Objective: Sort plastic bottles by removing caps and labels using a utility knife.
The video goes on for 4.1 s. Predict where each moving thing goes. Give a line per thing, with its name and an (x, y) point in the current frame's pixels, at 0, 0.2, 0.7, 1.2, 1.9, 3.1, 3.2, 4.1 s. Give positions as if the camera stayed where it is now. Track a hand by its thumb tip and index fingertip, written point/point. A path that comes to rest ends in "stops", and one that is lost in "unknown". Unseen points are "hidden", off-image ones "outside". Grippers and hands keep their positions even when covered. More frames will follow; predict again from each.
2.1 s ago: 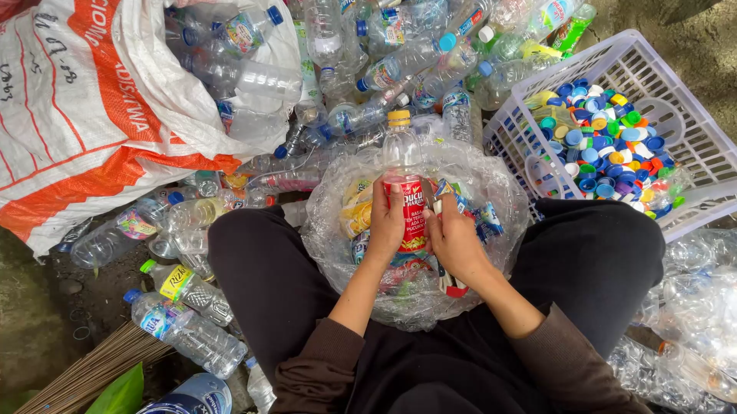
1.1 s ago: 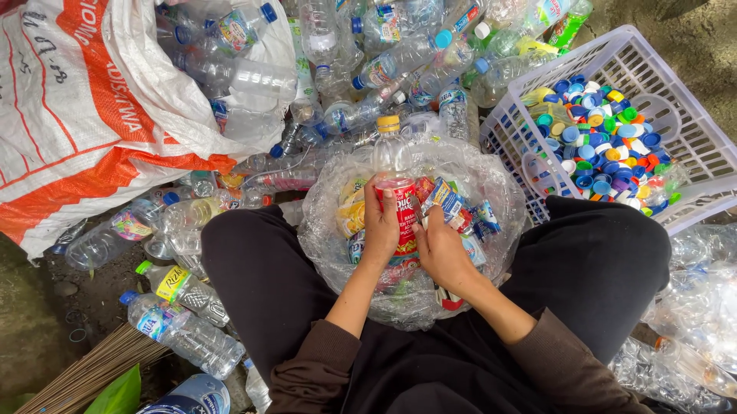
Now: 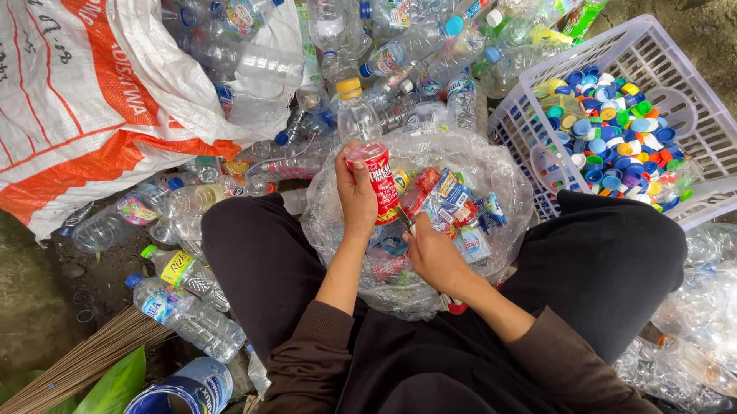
clear tea bottle: (366, 155) (366, 158) (358, 160) (324, 147) (346, 157) (346, 161) (352, 160) (391, 170)
red tea label: (378, 184) (377, 186) (373, 188) (346, 171) (369, 183) (372, 186) (375, 187) (411, 193)
yellow bottle cap: (348, 87) (343, 90) (326, 98) (280, 87) (297, 94) (294, 103) (306, 98) (365, 100)
red and white utility knife: (428, 262) (427, 261) (423, 258) (440, 266) (427, 241) (432, 227) (432, 228) (463, 200)
left hand: (358, 159)/(355, 140) (352, 160)/(355, 143) (341, 158)/(350, 150) (303, 152)/(321, 140) (326, 167)/(331, 144) (332, 174)/(340, 155) (335, 169)/(347, 152) (408, 179)/(394, 164)
right hand: (406, 235)/(414, 229) (405, 237)/(413, 232) (403, 238)/(412, 234) (417, 248)/(423, 243) (415, 227)/(407, 197) (417, 210)/(416, 174) (420, 207)/(413, 178) (443, 184)/(443, 189)

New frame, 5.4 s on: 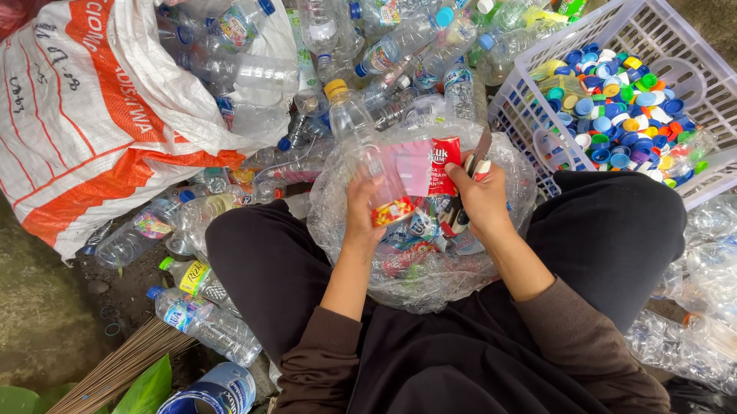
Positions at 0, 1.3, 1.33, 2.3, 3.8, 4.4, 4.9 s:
clear tea bottle: (367, 158) (307, 153) (310, 152) (439, 187) (441, 224) (398, 189) (679, 79)
red tea label: (424, 168) (420, 200) (418, 203) (413, 212) stops
yellow bottle cap: (336, 90) (237, 104) (246, 100) (486, 160) (679, 102) hidden hidden
red and white utility knife: (468, 189) (455, 197) (453, 197) (518, 166) (614, 147) (453, 208) (588, 208)
left hand: (381, 175)/(377, 161) (307, 154)/(298, 143) (304, 155)/(303, 142) (433, 219)/(414, 181) (423, 220)/(456, 209) (412, 199)/(392, 171) (443, 224)/(426, 199)
right hand: (450, 166)/(451, 167) (447, 203)/(451, 182) (444, 205)/(447, 186) (484, 157)/(485, 158) (674, 106)/(680, 100) (425, 231)/(428, 199) (666, 143)/(635, 135)

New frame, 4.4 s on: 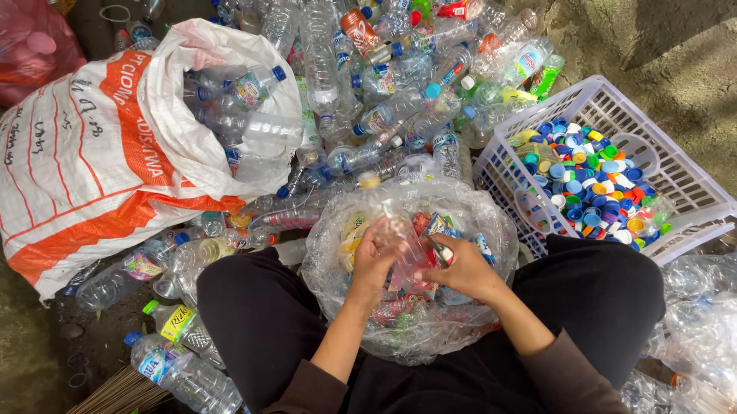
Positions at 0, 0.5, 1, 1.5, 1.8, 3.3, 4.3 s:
clear tea bottle: (394, 236) (630, 153) hidden hidden hidden hidden hidden
red and white utility knife: (444, 255) (566, 260) (543, 247) (571, 215) (501, 140) (474, 290) (427, 295)
clear Aqua water bottle: (447, 155) (447, 155) (447, 155) (447, 155) (447, 155) (397, 234) (393, 257)
blue and white Aqua label: (444, 140) (444, 140) (444, 140) (444, 140) (444, 140) (383, 206) (392, 243)
blue bottle cap: hidden hidden hidden hidden hidden (352, 166) (384, 194)
left hand: (407, 246)/(389, 219) (435, 270)/(419, 246) (417, 277)/(399, 247) (406, 262)/(408, 235) (436, 263)/(442, 243) (370, 193)/(361, 194) (386, 231)/(382, 220)
right hand: (419, 277)/(422, 246) (625, 205)/(600, 196) (513, 215)/(525, 206) (557, 218)/(567, 210) (492, 148)/(496, 142) (447, 307)/(432, 261) (405, 263)/(416, 253)

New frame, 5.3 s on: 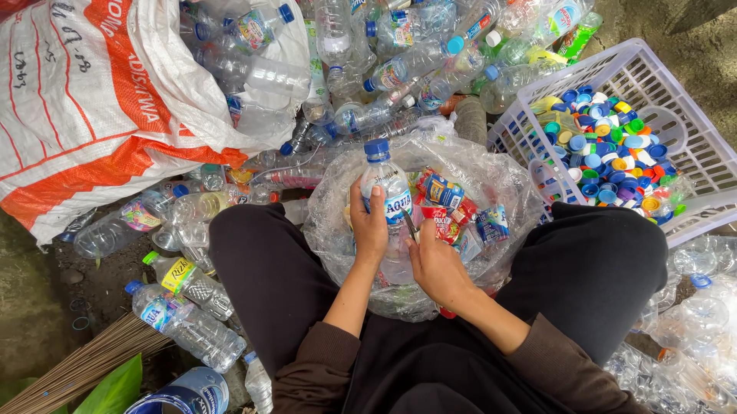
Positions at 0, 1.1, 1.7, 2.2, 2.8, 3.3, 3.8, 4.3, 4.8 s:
red and white utility knife: (427, 265) (423, 270) (428, 250) (439, 236) (460, 224) (443, 245) (491, 252) (476, 229) (507, 242)
clear Aqua water bottle: (389, 212) (376, 205) (386, 212) (389, 214) (378, 218) (383, 172) (327, 158) (380, 215) (423, 269)
blue and white Aqua label: (391, 204) (378, 198) (387, 201) (386, 204) (408, 182) (392, 207) (410, 229) (431, 225) hidden
blue bottle cap: (377, 149) (357, 142) (364, 147) (365, 148) (340, 138) (295, 179) (256, 200) (364, 143) (451, 179)
left hand: (379, 187)/(375, 175) (362, 180)/(356, 168) (361, 187)/(376, 186) (365, 185)/(377, 180) (346, 184)/(357, 180) (353, 186)/(337, 166) (325, 178)/(285, 163) (394, 195)/(375, 162) (401, 216)/(475, 227)
right hand: (409, 243)/(418, 234) (405, 255)/(413, 248) (418, 240)/(411, 208) (430, 224)/(420, 193) (452, 209)/(444, 185) (434, 238)/(423, 221) (462, 233)/(454, 220) (458, 229)/(477, 227) (466, 207)/(473, 204)

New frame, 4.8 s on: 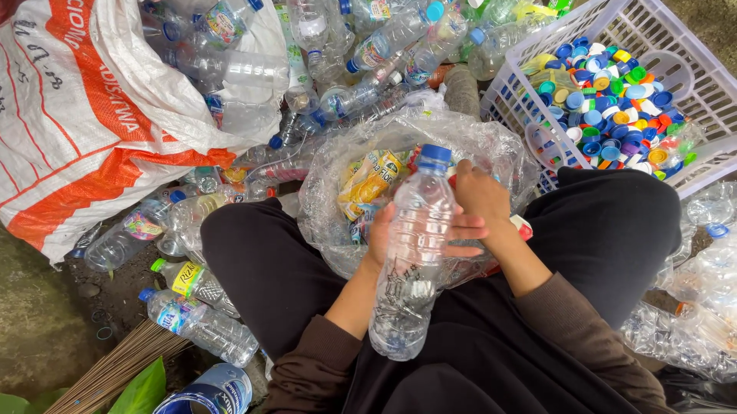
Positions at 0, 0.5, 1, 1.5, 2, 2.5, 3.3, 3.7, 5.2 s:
red and white utility knife: (504, 215) (486, 175) (492, 170) (507, 186) (575, 172) (454, 219) (487, 187) (454, 205) hidden
clear Aqua water bottle: (415, 253) (402, 211) (420, 236) (421, 243) (403, 220) (402, 212) (438, 195) (402, 162) hidden
blue bottle cap: (434, 158) (411, 144) (455, 171) (474, 161) hidden hidden hidden hidden hidden
left hand: (386, 201)/(464, 204) (430, 204)/(398, 167) (449, 236)/(436, 198) (418, 196)/(442, 199) (401, 190)/(397, 178) (408, 184)/(393, 174) (442, 219)/(434, 206) (409, 184)/(400, 182) (395, 185)/(389, 176)
right hand: (459, 183)/(466, 180) (463, 153)/(461, 160) (459, 169)/(454, 159) (489, 154)/(474, 152) (596, 122)/(598, 111) (418, 234)/(424, 221) (455, 174)/(471, 180) (419, 214)/(432, 210) unknown

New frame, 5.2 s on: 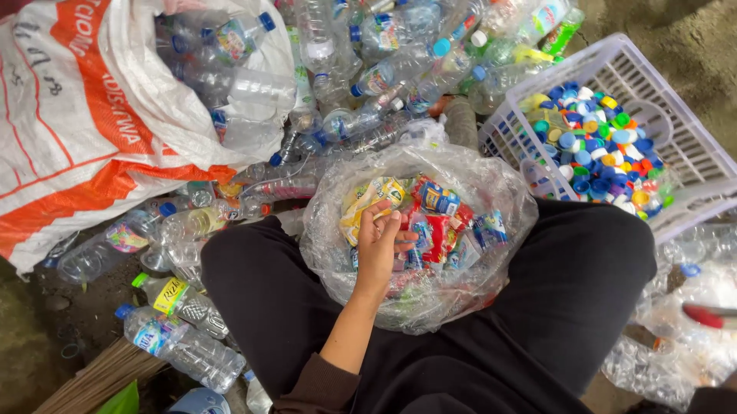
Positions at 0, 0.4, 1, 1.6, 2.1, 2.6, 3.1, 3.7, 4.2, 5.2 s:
red and white utility knife: hidden hidden hidden hidden (563, 102) (494, 249) (516, 188) (500, 174) (478, 184) (519, 201)
blue-capped bottle with colorful label: (393, 72) (393, 72) (393, 72) (403, 82) (488, 98) (394, 202) (446, 250) (437, 228) (421, 275) (432, 274)
left hand: (395, 216)/(389, 206) (381, 210)/(379, 203) (363, 212)/(358, 203) (370, 207)/(366, 199) (398, 198)/(399, 193) (332, 147)/(337, 148) (485, 249)/(460, 208) (451, 258)/(421, 208) (431, 282)/(424, 238) (423, 274)/(448, 238)

